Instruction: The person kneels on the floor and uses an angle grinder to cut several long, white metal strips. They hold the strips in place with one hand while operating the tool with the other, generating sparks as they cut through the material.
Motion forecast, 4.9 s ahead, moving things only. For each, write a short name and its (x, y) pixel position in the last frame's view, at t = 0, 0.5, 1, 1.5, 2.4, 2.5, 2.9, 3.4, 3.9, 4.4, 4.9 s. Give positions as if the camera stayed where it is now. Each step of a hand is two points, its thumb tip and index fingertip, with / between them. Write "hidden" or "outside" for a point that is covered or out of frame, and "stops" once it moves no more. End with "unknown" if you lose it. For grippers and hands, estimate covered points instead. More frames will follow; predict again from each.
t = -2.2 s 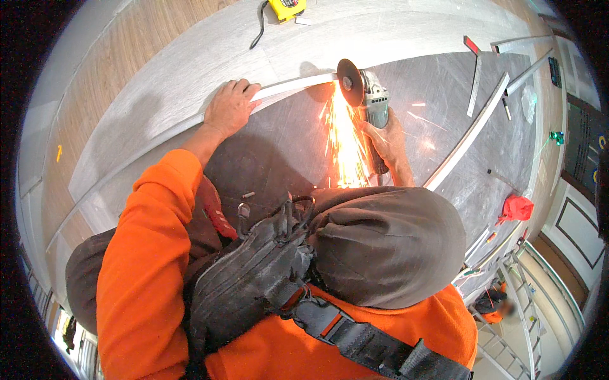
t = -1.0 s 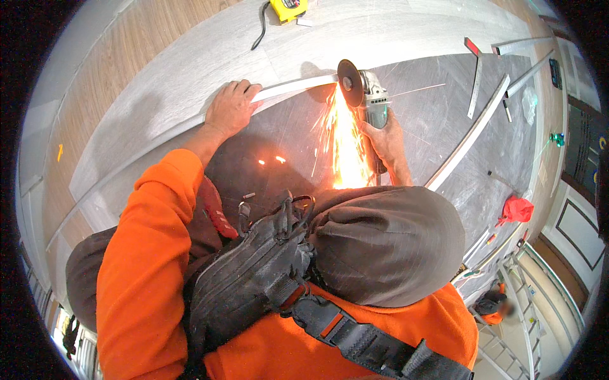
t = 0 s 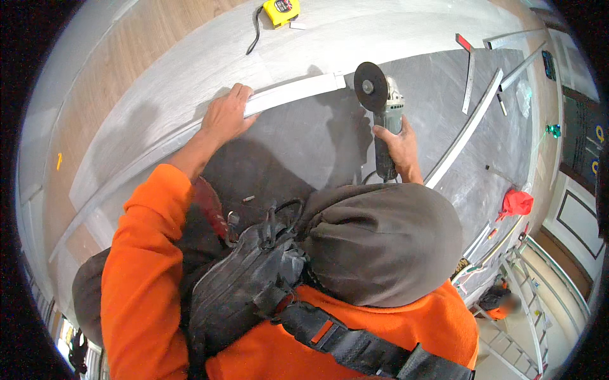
angle grinder: (386, 114) (377, 111) (375, 109) (375, 109) (373, 110) (374, 110) (371, 109) (369, 108) stops
long white metal strip: (186, 131) (172, 148) (178, 162) stops
left hand: (252, 114)/(248, 93) (233, 131)/(231, 111) (244, 145)/(235, 126) (253, 145)/(244, 127) stops
right hand: (376, 129)/(390, 117) (372, 131)/(380, 110) (377, 130)/(379, 106) (379, 130)/(379, 106) (374, 129)/(375, 105) (372, 128)/(374, 104) (371, 128)/(373, 104) (369, 127)/(370, 102) stops

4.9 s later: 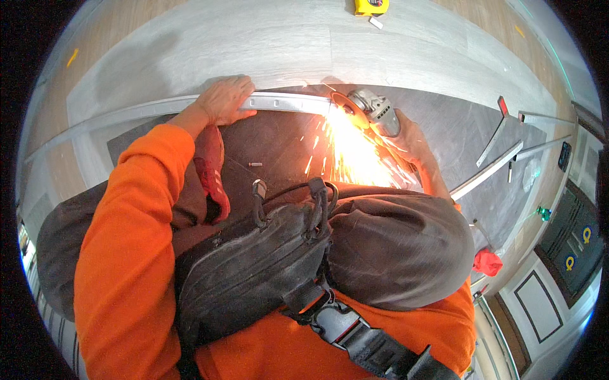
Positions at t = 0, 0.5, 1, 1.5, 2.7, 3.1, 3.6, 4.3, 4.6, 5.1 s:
angle grinder: (383, 118) (384, 115) (404, 134) (405, 167) (412, 166) (412, 165) (413, 165) stops
long white metal strip: (178, 104) (178, 105) (190, 95) (263, 87) (251, 91) stops
left hand: (255, 113)/(247, 92) (255, 113)/(248, 92) (272, 105)/(266, 84) (338, 109)/(336, 91) (320, 110)/(321, 91) stops
right hand: (377, 136)/(386, 114) (381, 136)/(388, 111) (388, 153)/(402, 140) (389, 173)/(397, 172) (394, 175)/(411, 171) (396, 174)/(413, 170) (397, 172)/(413, 168) (398, 173)/(414, 166) stops

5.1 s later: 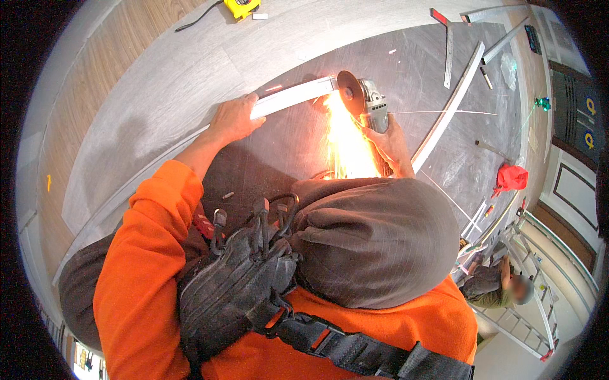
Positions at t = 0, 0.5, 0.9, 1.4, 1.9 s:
angle grinder: (377, 113) (375, 112) (367, 121) stops
long white metal strip: (191, 137) (189, 136) (199, 128) (199, 127) (194, 134)
left hand: (261, 119)/(250, 105) (259, 117)/(249, 102) (269, 111)/(260, 93) (266, 112)/(260, 95) (261, 112)/(253, 99)
right hand: (364, 130)/(379, 114) (362, 126)/(374, 118) (353, 132)/(362, 128) (352, 131)/(363, 126) (352, 131)/(363, 122)

